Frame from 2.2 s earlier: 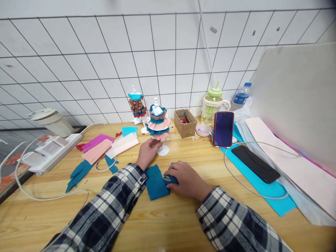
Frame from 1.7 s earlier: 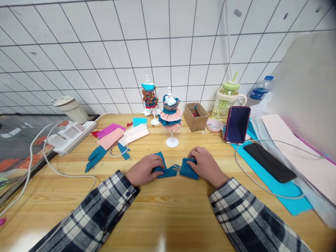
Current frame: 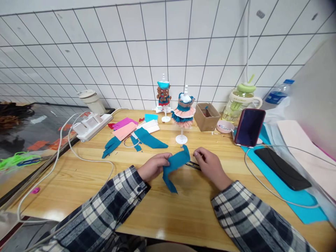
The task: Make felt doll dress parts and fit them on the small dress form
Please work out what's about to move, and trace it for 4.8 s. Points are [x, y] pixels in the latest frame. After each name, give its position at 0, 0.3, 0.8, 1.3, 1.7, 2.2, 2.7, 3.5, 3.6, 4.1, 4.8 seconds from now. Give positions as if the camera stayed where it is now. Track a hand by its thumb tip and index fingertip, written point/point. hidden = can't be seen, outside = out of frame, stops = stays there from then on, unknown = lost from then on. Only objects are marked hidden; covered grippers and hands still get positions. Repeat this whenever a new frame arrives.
teal felt strip: [176, 164] [174, 159] [172, 167] [175, 168] [167, 165] [172, 161] stops
black thread snips: [193, 165] [191, 161] [196, 161] [196, 156] [196, 155] [188, 167] [188, 167] [186, 164] stops
left hand: [173, 165]/[174, 164] [173, 160]/[178, 154] [173, 163]/[176, 160] [176, 170]/[181, 165] [174, 159]/[175, 159] [176, 160]/[176, 159] [177, 161]/[177, 159] [178, 161]/[177, 159] [178, 162]/[177, 159] [178, 162]/[178, 159] [178, 163]/[180, 160]
right hand: [194, 152]/[194, 158] [191, 162]/[195, 163] [192, 152]/[188, 155] [185, 163]/[187, 153] [192, 154]/[189, 158] [186, 160]/[186, 170] stops

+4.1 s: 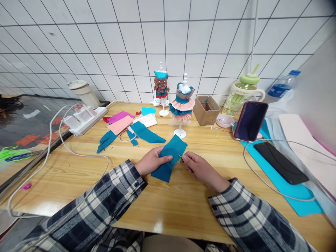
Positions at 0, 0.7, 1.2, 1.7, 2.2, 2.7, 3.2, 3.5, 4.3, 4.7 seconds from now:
teal felt strip: [170, 157] [170, 158] [170, 158] [170, 160] [170, 162] stops

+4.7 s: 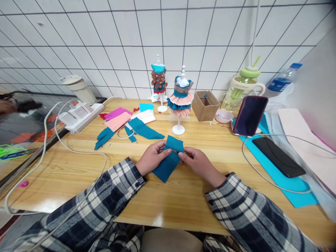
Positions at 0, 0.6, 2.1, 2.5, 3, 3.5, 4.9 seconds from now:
left hand: [173, 149]/[174, 147] [174, 152]/[172, 161] [177, 160]/[178, 159] [177, 159]/[177, 159] [178, 157]/[175, 159] [177, 157]/[175, 159] [178, 159]/[182, 154]
right hand: [179, 154]/[178, 158] [178, 156]/[182, 159] [179, 154]/[185, 162] [180, 154]/[186, 161] [179, 153]/[183, 161] [179, 154]/[185, 161] [178, 156]/[181, 159]

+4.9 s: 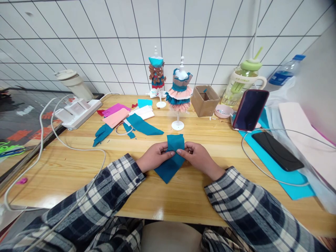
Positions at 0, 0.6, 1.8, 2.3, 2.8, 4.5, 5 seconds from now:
teal felt strip: [171, 159] [171, 160] [172, 161] [170, 166] [159, 127] [156, 120] [156, 120]
black thread snips: hidden [175, 151] hidden hidden [196, 144] [194, 144] [193, 144]
peach felt sheet: [117, 117] [117, 117] [117, 117] [117, 117] [117, 117] [104, 107] [92, 112]
left hand: [177, 154]/[181, 149] [175, 152]/[182, 150] [176, 154]/[183, 149] [174, 151]/[179, 143] [144, 125]/[140, 115] [93, 113]/[98, 114] [78, 118]/[88, 117]
right hand: [177, 151]/[180, 154] [178, 152]/[177, 151] [177, 152]/[176, 152] [182, 144]/[182, 146] [193, 146]/[195, 146] [193, 147]/[188, 144] [193, 147]/[188, 145]

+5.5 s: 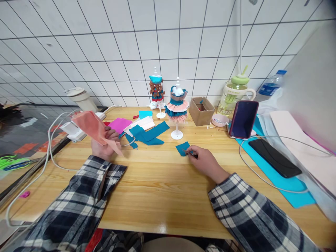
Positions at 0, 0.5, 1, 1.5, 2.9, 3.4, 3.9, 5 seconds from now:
black thread snips: [192, 154] [186, 155] [195, 157] [190, 167] [187, 150] [185, 159] [180, 162] [181, 162]
peach felt sheet: [94, 130] [166, 143] [175, 155] [167, 185] [168, 175] [159, 156] [161, 157] [163, 157]
left hand: [109, 127]/[109, 131] [158, 141]/[170, 137] [152, 148]/[150, 129] [171, 173]/[171, 170] [166, 177]/[174, 173] [158, 154]/[162, 150] [160, 155]/[164, 151] [163, 157]/[168, 151]
right hand: [191, 156]/[186, 154] [172, 161]/[178, 147] [184, 158]/[183, 160] [182, 169]/[178, 172] [183, 155]/[182, 150] [186, 151]/[185, 164] [182, 156]/[181, 166] [182, 155]/[182, 167]

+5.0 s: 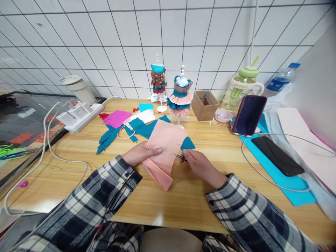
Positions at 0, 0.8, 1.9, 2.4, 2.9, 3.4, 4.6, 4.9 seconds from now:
small teal felt square: [188, 144] [188, 144] [184, 144] [185, 150] [185, 144] [188, 132] stops
black thread snips: [182, 157] [181, 156] [197, 146] [193, 152] [189, 147] [183, 152] stops
peach felt sheet: [164, 152] [164, 152] [160, 148] [159, 154] [160, 156] [163, 158] stops
left hand: [163, 151]/[169, 145] [165, 152]/[169, 146] [160, 147]/[163, 139] [160, 147]/[163, 138] [162, 150]/[165, 140] [162, 145]/[166, 142] stops
right hand: [183, 150]/[182, 162] [184, 150]/[183, 160] [192, 147]/[188, 147] [190, 154]/[187, 148] [190, 144]/[186, 149] [187, 147]/[183, 158] [187, 148]/[189, 159] [187, 148]/[187, 158]

